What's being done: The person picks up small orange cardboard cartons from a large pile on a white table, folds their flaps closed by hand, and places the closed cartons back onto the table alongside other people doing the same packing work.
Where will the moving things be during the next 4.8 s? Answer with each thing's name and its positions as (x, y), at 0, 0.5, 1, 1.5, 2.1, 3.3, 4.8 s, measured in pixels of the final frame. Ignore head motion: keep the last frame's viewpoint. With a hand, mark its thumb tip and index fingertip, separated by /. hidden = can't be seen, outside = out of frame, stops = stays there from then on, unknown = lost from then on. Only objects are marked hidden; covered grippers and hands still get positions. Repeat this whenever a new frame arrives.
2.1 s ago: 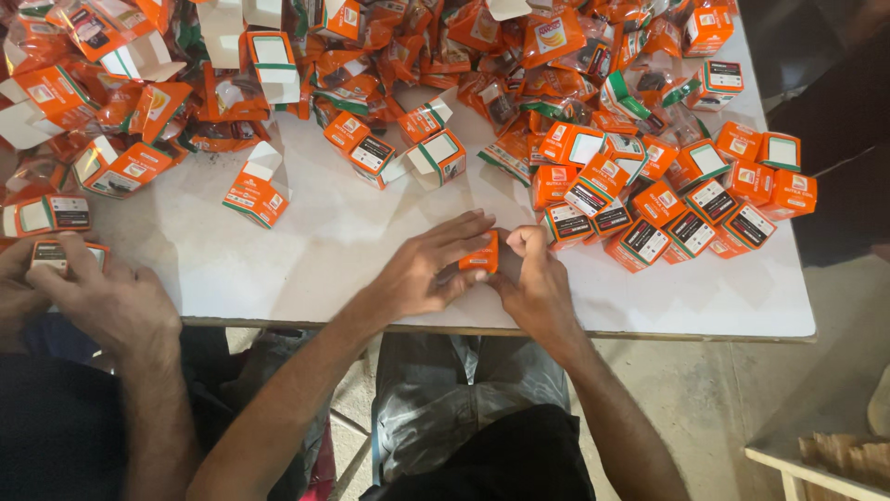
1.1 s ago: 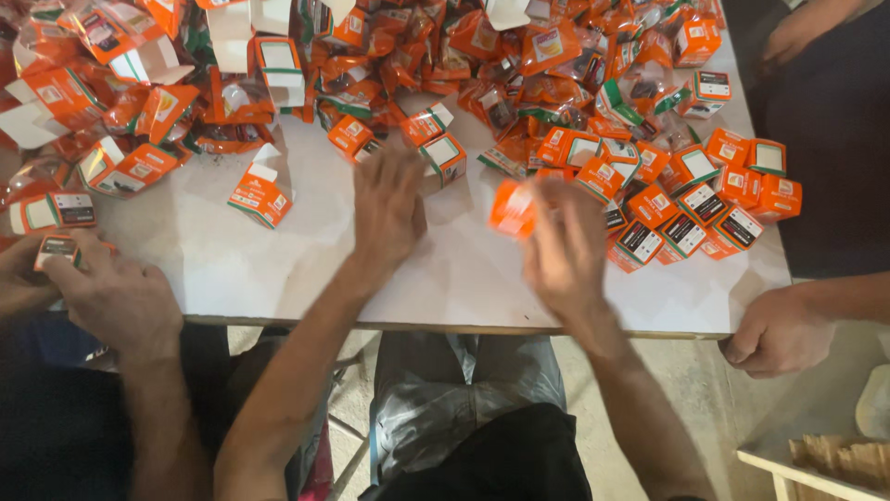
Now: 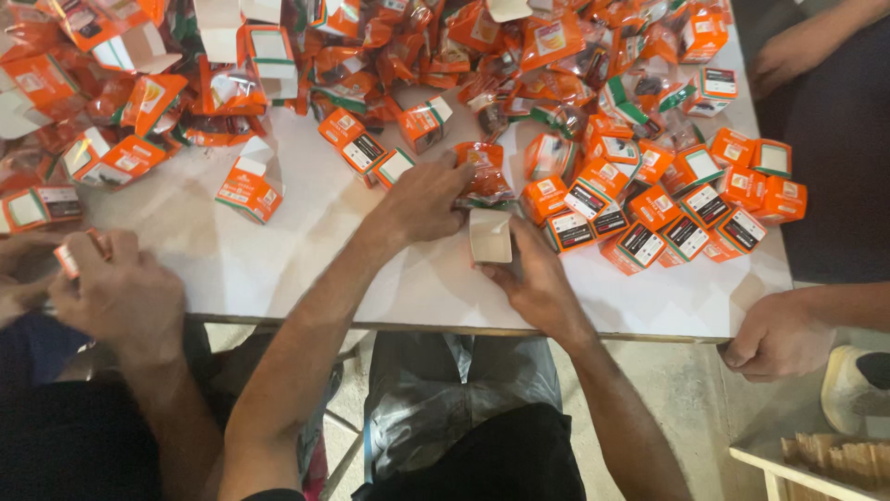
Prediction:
small orange carton: (489, 237) (493, 244) (493, 253) (472, 240) (476, 240) (477, 241) (571, 108)
small orange carton: (424, 122) (424, 122) (424, 122) (424, 122) (424, 122) (424, 122) (419, 102)
orange plastic packet: (477, 170) (454, 237) (471, 238) (468, 237) hidden hidden hidden
left hand: (467, 213)/(472, 173) (461, 253)/(456, 221) (486, 256)/(473, 246) (472, 226)/(460, 216) (469, 234)/(474, 213) (446, 242)/(447, 213) (436, 135)/(418, 95)
right hand: (482, 267)/(499, 219) (467, 274)/(485, 227) (476, 279)/(492, 227) (472, 271)/(504, 220) (475, 273)/(482, 237) (487, 268)/(489, 261) (491, 304)/(507, 254)

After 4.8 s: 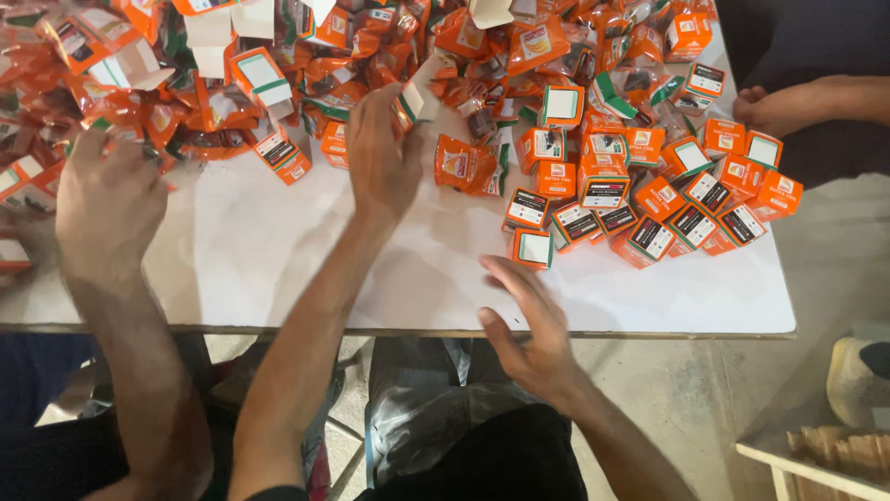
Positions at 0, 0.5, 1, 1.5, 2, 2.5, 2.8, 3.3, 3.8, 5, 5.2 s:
small orange carton: (410, 107) (477, 242) (474, 245) (469, 244) (458, 245) (456, 247) (458, 248) (461, 251) (465, 256) (495, 188) (493, 190)
small orange carton: (526, 212) (526, 212) (526, 212) (526, 212) (526, 212) (526, 212) (526, 212) (526, 212) (526, 212) (500, 150) (501, 148)
orange plastic packet: (470, 164) (488, 172) (437, 251) (460, 243) (458, 247) (454, 249) hidden hidden hidden hidden hidden
left hand: (428, 139)/(408, 100) (478, 200)/(497, 154) (431, 268)/(429, 235) (462, 253)/(452, 235) (455, 240)/(452, 235) (434, 242)/(453, 238) (452, 236)/(454, 237) (462, 271)/(464, 250) (458, 283)/(459, 272) (475, 226)/(464, 155) (357, 263)/(304, 229)
right hand: (487, 307)/(502, 257) (474, 273)/(497, 224) (476, 269)/(485, 223) (466, 272)/(477, 225) (464, 272)/(479, 225) (468, 275)/(463, 237) (469, 274)/(464, 236) (469, 277)/(487, 212) (468, 281)/(472, 222) (475, 249)/(492, 191) (470, 256)/(492, 201)

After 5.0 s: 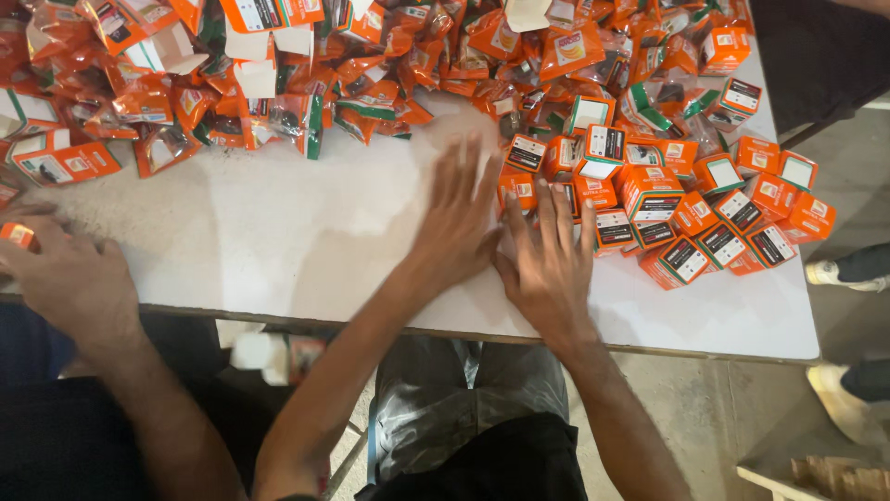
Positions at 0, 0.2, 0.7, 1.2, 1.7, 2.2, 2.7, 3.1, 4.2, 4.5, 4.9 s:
small orange carton: hidden hidden hidden (434, 218) (467, 238) (488, 258) (494, 259) (499, 259) (479, 260) stops
orange plastic packet: hidden hidden hidden hidden (312, 97) (356, 166) (481, 278) (495, 258) (476, 261) (477, 263) hidden
left hand: (493, 230)/(487, 158) (373, 258)/(325, 221) (289, 67)/(235, 36) (405, 205)/(423, 225) (311, 130)/(301, 105) (358, 215)/(360, 181) (486, 290)/(468, 278) (484, 279)/(492, 262) (450, 248)/(466, 256) (451, 241)/(461, 250) (473, 250)/(474, 248)
right hand: (492, 253)/(513, 196) (486, 259)/(513, 205) (468, 271)/(478, 223) (461, 243)/(455, 197) (464, 266)/(488, 218) (480, 287)/(501, 241) (489, 287)/(502, 246) (485, 293)/(503, 250) (480, 289)/(485, 251) (482, 290)/(490, 259) (481, 292)/(491, 260)

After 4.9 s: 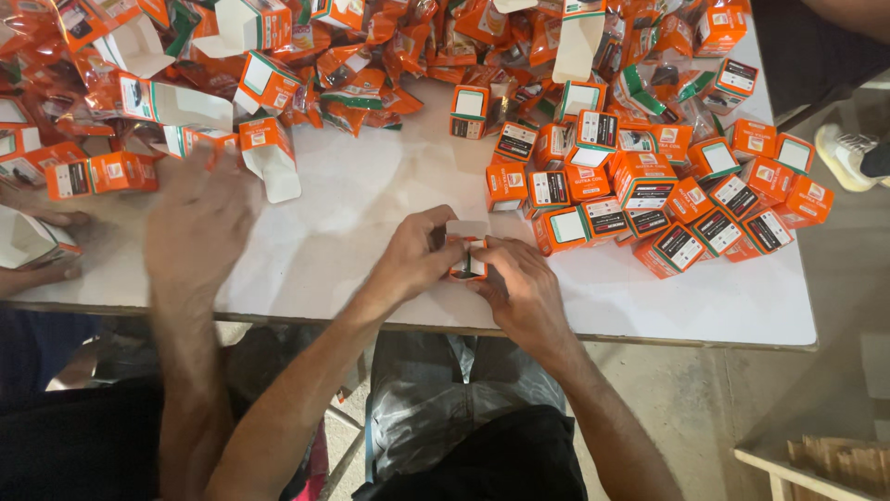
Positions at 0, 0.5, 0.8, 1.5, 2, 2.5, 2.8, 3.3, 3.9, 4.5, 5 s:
small orange carton: (467, 257) (470, 259) (474, 266) (478, 254) (575, 160) stops
small orange carton: hidden hidden hidden hidden hidden (519, 245) (475, 246) (483, 243) (491, 248) (490, 255) (474, 246)
orange plastic packet: hidden hidden hidden hidden hidden hidden (369, 87) (365, 121) (472, 261) (478, 250) hidden
left hand: (462, 244)/(463, 242) (466, 283)/(469, 254) (464, 291)/(462, 281) (472, 281)/(463, 260) (572, 50)/(557, 23) (494, 222)/(499, 214) (392, 83)/(369, 72) (380, 145)/(365, 119) (493, 262)/(460, 258) (471, 246)/(465, 227) (470, 233)/(469, 235)
right hand: (471, 287)/(480, 253) (471, 284)/(496, 243) (475, 285)/(496, 244) (484, 282)/(485, 248) (527, 203)/(583, 154) (497, 261)/(536, 194) (459, 267)/(485, 221) (468, 270)/(488, 225) (474, 277)/(490, 241) (474, 280)/(488, 236) (473, 278)/(484, 235)

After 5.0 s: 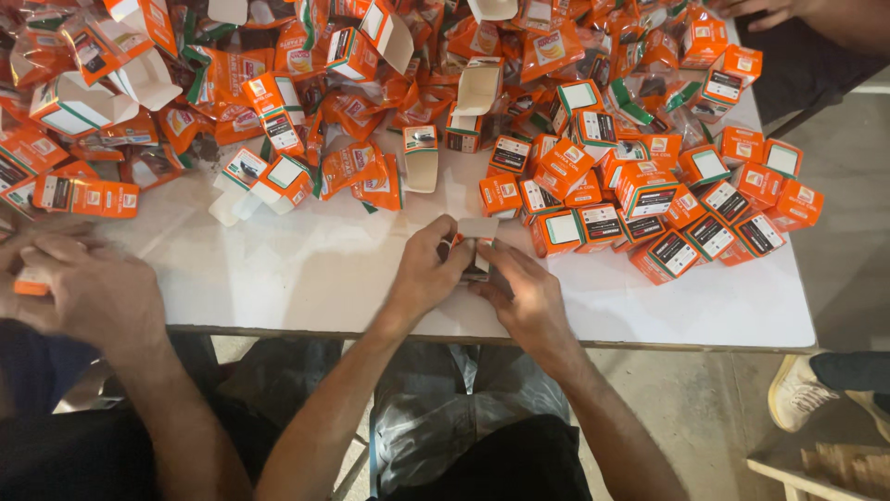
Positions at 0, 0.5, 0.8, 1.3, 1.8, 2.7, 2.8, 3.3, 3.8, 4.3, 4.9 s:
small orange carton: (474, 255) (476, 261) (477, 273) (480, 271) (550, 236) hidden hidden hidden hidden hidden hidden
small orange carton: hidden hidden hidden hidden hidden hidden hidden hidden (526, 224) (486, 261) (482, 258)
orange plastic packet: (378, 182) (378, 182) (378, 182) (378, 182) (378, 182) (378, 182) (378, 182) (378, 182) (378, 182) (388, 170) (432, 201)
left hand: (470, 242)/(469, 244) (471, 249)/(475, 231) (478, 298)/(482, 268) (469, 292)/(469, 283) (466, 254)/(461, 220) (533, 177)/(502, 124) (562, 181)/(526, 126) (551, 171)/(520, 129) (542, 233)/(514, 230) (394, 197)/(405, 168) (413, 213)/(434, 175)
right hand: (474, 286)/(483, 244) (474, 289)/(491, 250) (483, 286)/(509, 257) (482, 291)/(508, 257) (548, 245)/(560, 210) (514, 251)/(547, 192) (526, 252)/(581, 193) (542, 274)/(613, 197) (551, 261)/(600, 208) (479, 288)/(501, 240) (473, 289)/(490, 245)

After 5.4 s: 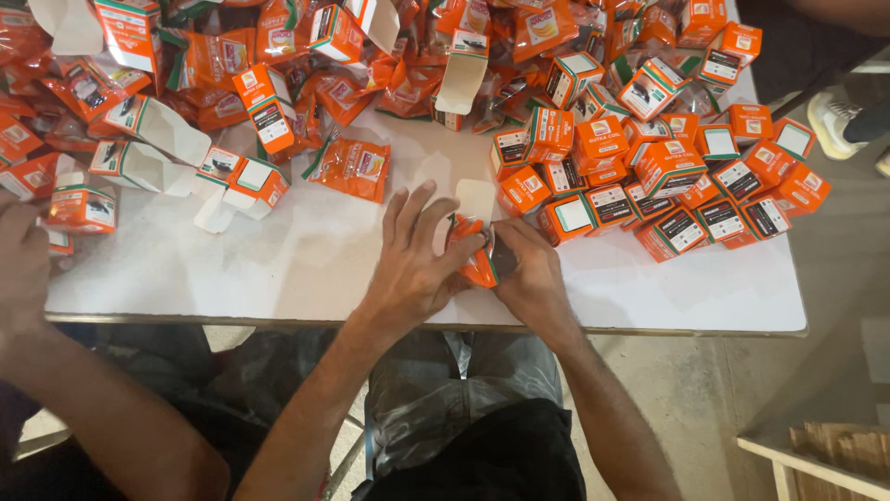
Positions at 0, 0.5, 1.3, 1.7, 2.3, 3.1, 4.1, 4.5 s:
small orange carton: (484, 239) (468, 243) (466, 248) (469, 256) (478, 259) (568, 168) stops
small orange carton: (462, 75) (462, 75) (462, 75) (462, 75) (462, 75) (473, 59) (474, 245) (496, 258)
orange plastic packet: hidden hidden hidden hidden hidden hidden (436, 166) (458, 249)
left hand: (472, 277)/(477, 242) (462, 241)/(455, 218) (464, 239)/(464, 238) (469, 280)/(471, 245) (457, 279)/(457, 273) (456, 62)/(454, 36) (442, 220)/(431, 169) (457, 267)/(450, 237)
right hand: (478, 262)/(486, 228) (463, 279)/(482, 229) (468, 278)/(475, 245) (475, 275)/(501, 235) (475, 271)/(485, 249) (580, 233)/(563, 194) (466, 274)/(496, 224) (468, 273)/(488, 234)

